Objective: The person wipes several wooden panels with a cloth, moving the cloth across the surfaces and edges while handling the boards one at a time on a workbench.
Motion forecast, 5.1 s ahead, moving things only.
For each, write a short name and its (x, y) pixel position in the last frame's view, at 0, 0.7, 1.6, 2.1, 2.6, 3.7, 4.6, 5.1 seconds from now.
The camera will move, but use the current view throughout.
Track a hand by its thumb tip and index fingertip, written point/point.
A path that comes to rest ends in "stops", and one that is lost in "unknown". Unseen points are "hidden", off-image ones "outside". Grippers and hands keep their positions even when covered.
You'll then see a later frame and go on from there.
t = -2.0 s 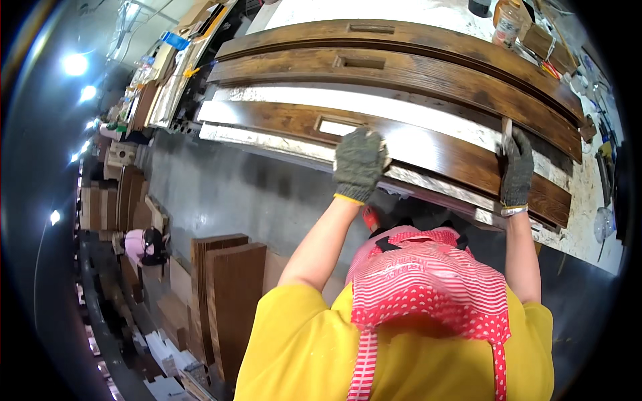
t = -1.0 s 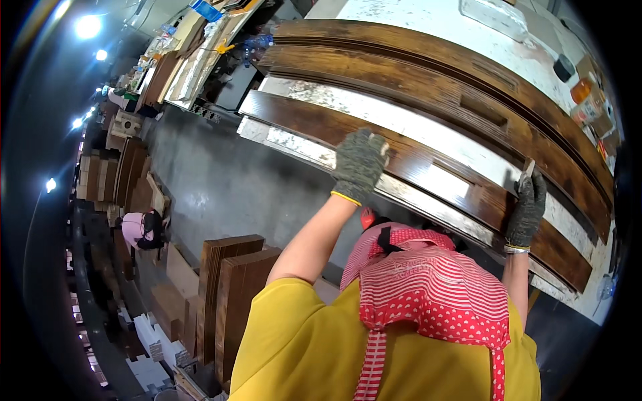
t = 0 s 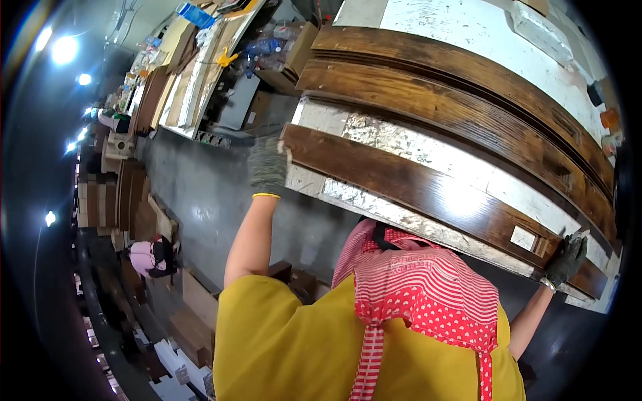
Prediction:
stained white wiping cloth: (283, 149) (299, 152) (271, 118) (259, 132) (281, 126) (537, 232) (524, 225) (578, 256)
small brown and white sanding block: (580, 235) (580, 236) (580, 234) (580, 236) (580, 235) (587, 251) (586, 252) (600, 260)
dark wooden panel with slot: (481, 209) (486, 218) (484, 217) (484, 221) (490, 224) (497, 221) (487, 213) (524, 228)
left hand: (279, 144)/(273, 140) (297, 152)/(291, 144) (279, 111)/(273, 105) (269, 125)/(263, 121) (281, 121)/(276, 115) (535, 229)/(536, 219) (546, 227)/(543, 218) (577, 258)/(579, 251)
right hand: (577, 244)/(582, 239) (575, 243)/(580, 239) (575, 242)/(580, 238) (573, 242)/(580, 238) (569, 242)/(577, 236) (588, 259)/(589, 249) (587, 259)/(588, 250) (601, 267)/(599, 259)

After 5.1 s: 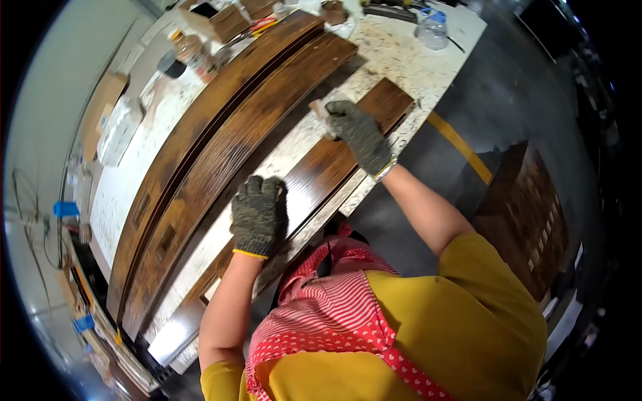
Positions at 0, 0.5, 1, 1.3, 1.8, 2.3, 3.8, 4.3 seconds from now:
stained white wiping cloth: (281, 186) (177, 291) (172, 284) (169, 280) (174, 282) (219, 301) (193, 348) (186, 345)
small brown and white sanding block: (321, 114) (346, 97) (383, 84) (386, 87) (348, 78) (299, 136) (279, 145) (279, 140)
dark wooden panel with slot: (291, 195) (259, 237) (252, 247) (265, 243) stops
golden-brown wooden panel with slot: (206, 175) (206, 175) (206, 175) (201, 191) (212, 196) (241, 230) stops
left hand: (280, 192)/(275, 184) (163, 271)/(167, 267) (168, 270)/(154, 261) (189, 247)/(177, 240) (191, 253)/(190, 253) (244, 278)/(233, 271) (179, 347)/(178, 345) (197, 341)/(194, 340)
right hand: (329, 116)/(325, 111) (349, 108)/(344, 98) (375, 100)/(377, 86) (396, 97)/(381, 87) (373, 89)/(346, 75) (315, 135)/(300, 126) (288, 146)/(280, 137) (289, 140)/(281, 133)

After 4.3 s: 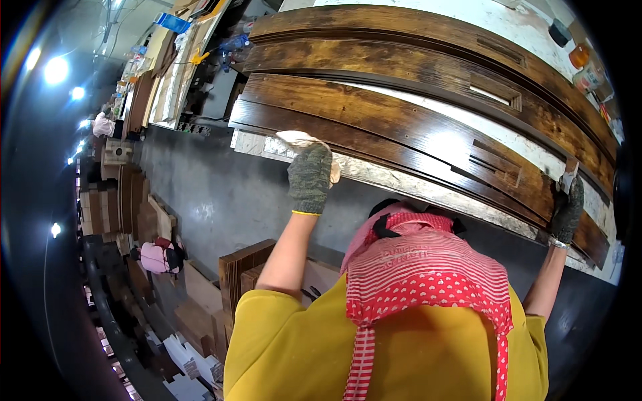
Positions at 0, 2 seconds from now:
stained white wiping cloth: (309, 146) (460, 123)
small brown and white sanding block: (570, 174) (583, 216)
golden-brown wooden panel with slot: (466, 152) (538, 192)
left hand: (331, 158)/(328, 154) (450, 106)/(452, 96)
right hand: (576, 186)/(572, 173) (580, 225)/(584, 210)

